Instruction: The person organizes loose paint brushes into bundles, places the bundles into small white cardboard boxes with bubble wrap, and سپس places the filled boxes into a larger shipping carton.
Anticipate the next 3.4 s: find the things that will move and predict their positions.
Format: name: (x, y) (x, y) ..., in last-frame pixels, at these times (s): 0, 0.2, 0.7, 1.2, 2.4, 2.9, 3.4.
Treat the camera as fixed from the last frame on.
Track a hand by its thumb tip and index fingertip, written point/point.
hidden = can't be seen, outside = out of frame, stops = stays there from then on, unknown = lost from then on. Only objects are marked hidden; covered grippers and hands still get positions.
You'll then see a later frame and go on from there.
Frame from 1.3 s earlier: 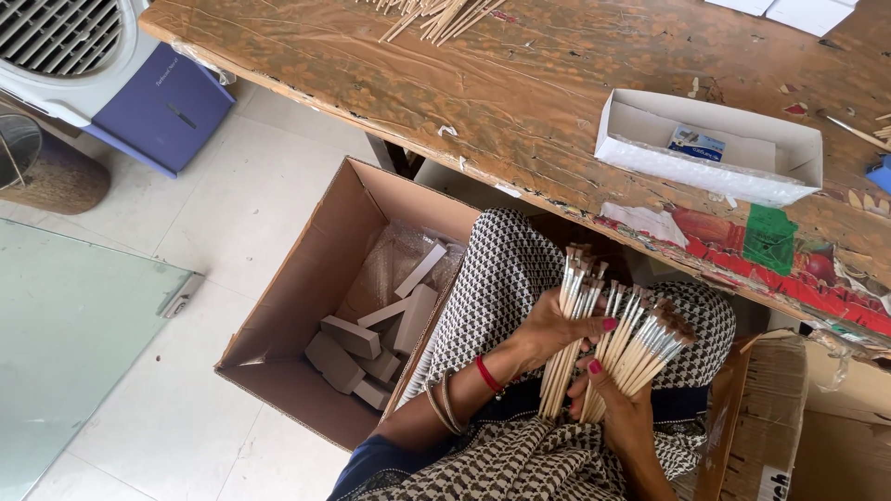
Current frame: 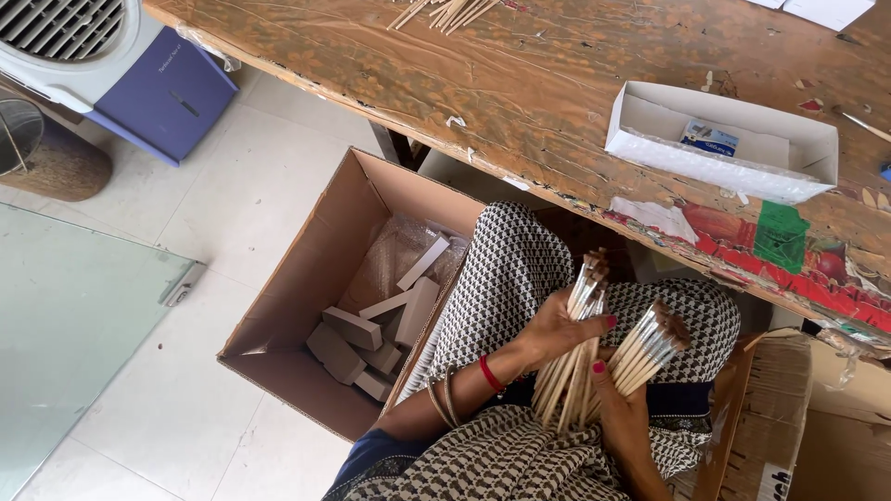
bundle of wooden paint brushes: (575, 341) (549, 346) (561, 310) (558, 318) (535, 334) (554, 327) (563, 315)
bundle of wooden paint brushes: (639, 356) (624, 379) (624, 349) (606, 353) (631, 344) (623, 355) (621, 352)
left hand: (611, 323)/(594, 299) (576, 366)/(534, 318) (598, 322)/(594, 308) (588, 325)/(557, 304) (557, 323)/(547, 336) (589, 335)/(586, 320) (600, 325)/(597, 308)
right hand: (599, 365)/(592, 361) (590, 391)/(581, 375) (594, 366)/(582, 360) (579, 366)/(568, 373) (618, 341)/(610, 340) (596, 374)/(580, 375) (600, 369)/(584, 365)

